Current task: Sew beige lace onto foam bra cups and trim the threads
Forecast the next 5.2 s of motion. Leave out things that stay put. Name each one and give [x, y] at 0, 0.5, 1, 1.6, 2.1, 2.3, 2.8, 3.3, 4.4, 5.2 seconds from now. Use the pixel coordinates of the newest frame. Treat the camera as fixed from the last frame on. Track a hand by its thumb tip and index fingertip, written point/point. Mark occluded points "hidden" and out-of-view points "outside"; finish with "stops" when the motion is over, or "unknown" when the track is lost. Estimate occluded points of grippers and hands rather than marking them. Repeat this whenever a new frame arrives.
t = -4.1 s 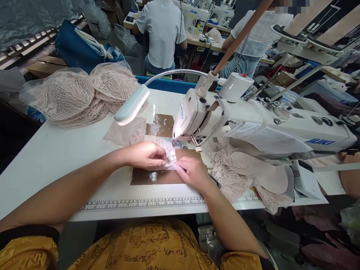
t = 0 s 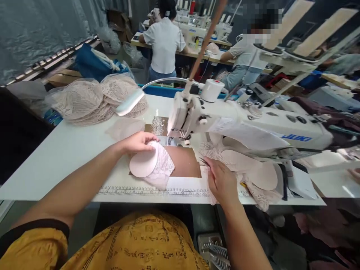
foam bra cup with beige lace: [150, 164] [150, 178] [148, 177] [147, 176] [147, 180] [147, 182] [154, 170] [156, 164] [151, 153] [152, 149]
small dark thread snips: [205, 163] [168, 153] [170, 146] [158, 154] [159, 157] [161, 156] [173, 154] [177, 152] [169, 156] [170, 154]
left hand: [156, 150]/[159, 143] [160, 159]/[164, 153] [160, 160]/[159, 160] [160, 159]/[159, 159] [161, 163]/[154, 162] [162, 165]/[153, 163] [151, 152]/[151, 150] [160, 147]/[161, 146] [158, 151]/[168, 145] [159, 152]/[164, 142]
right hand: [208, 168]/[200, 157] [161, 158]/[162, 159] [171, 150]/[166, 146] [161, 159]/[161, 155] [160, 161]/[160, 158] [160, 158]/[160, 158] [169, 157]/[173, 158] [173, 152]/[174, 157] [170, 159]/[167, 150] [170, 155]/[166, 148]

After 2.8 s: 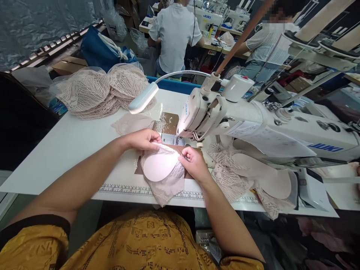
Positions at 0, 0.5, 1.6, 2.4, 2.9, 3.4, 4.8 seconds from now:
foam bra cup with beige lace: [163, 170] [166, 163] [160, 149] [160, 146] [158, 173] [158, 179] [160, 176]
foam bra cup with beige lace: [133, 124] [133, 124] [133, 124] [133, 124] [133, 124] [133, 124] [143, 134]
small dark thread snips: [183, 154] [187, 153] [177, 157] [180, 154] [175, 156] hidden [159, 175]
left hand: [161, 151]/[160, 149] [170, 146]/[170, 145] [166, 150]/[177, 144] [168, 150]/[173, 140] [159, 161]/[162, 145] [172, 156]/[168, 161] [157, 129]/[154, 119]
right hand: [178, 157]/[182, 158] [182, 152]/[183, 157] [179, 158]/[175, 149] [179, 154]/[174, 147] [171, 157]/[167, 145] unknown

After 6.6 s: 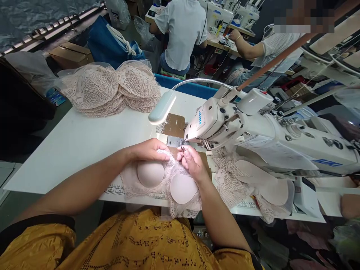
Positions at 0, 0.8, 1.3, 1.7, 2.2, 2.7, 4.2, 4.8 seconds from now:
foam bra cup with beige lace: [149, 173] [151, 176] [151, 173] [147, 172] [152, 170] [156, 168] [161, 166] [163, 165]
small dark thread snips: [182, 149] [176, 155] [174, 160] [179, 153] [182, 154] [180, 150] [185, 158] [186, 162]
left hand: [170, 160]/[169, 161] [172, 160]/[168, 163] [152, 155]/[149, 153] [165, 151]/[160, 152] [169, 157]/[166, 155] [172, 154]/[171, 157] [161, 153]/[165, 155] [164, 153]/[164, 159]
right hand: [183, 150]/[176, 150] [173, 155]/[172, 155] [168, 162]/[172, 165] [171, 155]/[171, 155] [173, 156]/[171, 154] [181, 153]/[175, 148] [177, 158]/[178, 159] [178, 158]/[179, 164]

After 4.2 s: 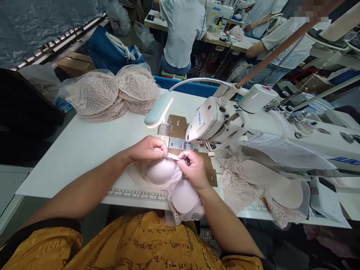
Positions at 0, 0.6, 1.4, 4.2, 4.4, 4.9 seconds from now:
small dark thread snips: [186, 160] [187, 164] [188, 157] [201, 158] stops
scissors with yellow and red handles: hidden hidden hidden hidden [223, 208] [194, 177]
left hand: [162, 155]/[166, 157] [165, 155]/[165, 161] [166, 151]/[169, 144] [173, 162]/[175, 161] [174, 161]/[176, 161] [173, 159]/[175, 162]

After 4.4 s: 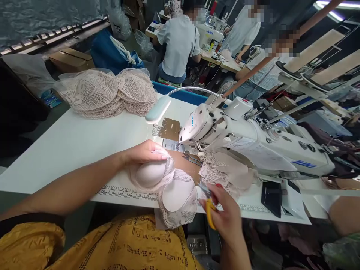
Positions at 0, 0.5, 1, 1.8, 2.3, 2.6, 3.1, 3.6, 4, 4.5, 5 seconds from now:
foam bra cup with beige lace: [152, 172] [149, 170] [148, 170] [147, 171] [148, 171] [147, 171] [146, 172] [145, 174] stops
scissors with yellow and red handles: [210, 204] [185, 176] [184, 175] [183, 174] [183, 174] [182, 173] [183, 174] [183, 173] [188, 171] [182, 177] [181, 177]
left hand: [167, 159]/[169, 160] [167, 157]/[168, 160] [166, 157]/[167, 161] [165, 158]/[167, 161] [165, 157]/[166, 161] [165, 158]/[166, 162] [165, 159]/[166, 163] [165, 162]/[165, 166] [166, 162]/[167, 165] [166, 163]/[167, 165] [166, 163]/[163, 166]
right hand: [204, 198]/[207, 186] [180, 177]/[182, 164] [179, 176]/[181, 164] [177, 175]/[178, 163] [176, 175]/[178, 163] [175, 175]/[177, 164] [177, 174]/[178, 166] [175, 173]/[177, 166] [178, 171]/[180, 161] [176, 179]/[177, 166] [173, 180]/[175, 172]

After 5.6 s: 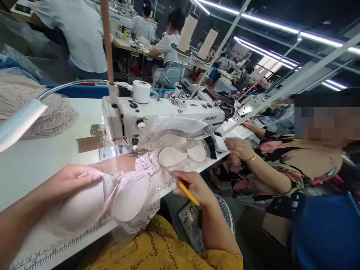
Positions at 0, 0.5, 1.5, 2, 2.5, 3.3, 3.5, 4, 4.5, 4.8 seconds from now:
foam bra cup with beige lace: [84, 204] [90, 200] [106, 189] [106, 189] [89, 199] [69, 182] [79, 175] [93, 166] [97, 165] [99, 161]
small dark thread snips: [138, 154] hidden hidden hidden hidden [116, 175] [128, 175] [125, 167] stops
scissors with yellow and red handles: [183, 187] [218, 179] [215, 167] [199, 157] stops
left hand: [104, 172]/[108, 177] [110, 178]/[118, 162] [177, 141]/[177, 145] [171, 149]/[177, 138] [86, 195]/[89, 183] [79, 187]/[95, 173] [87, 179]/[103, 166] [114, 160]/[117, 154] [117, 161]/[118, 153] [117, 159]/[119, 151]
right hand: [173, 190]/[170, 174] [211, 176]/[211, 172] [212, 164]/[210, 159] [199, 157]/[199, 154] [152, 169]/[144, 166] [123, 175]/[113, 171] [130, 172]/[124, 177] [132, 166]/[121, 163] [131, 166]/[121, 158] [130, 165]/[121, 157]

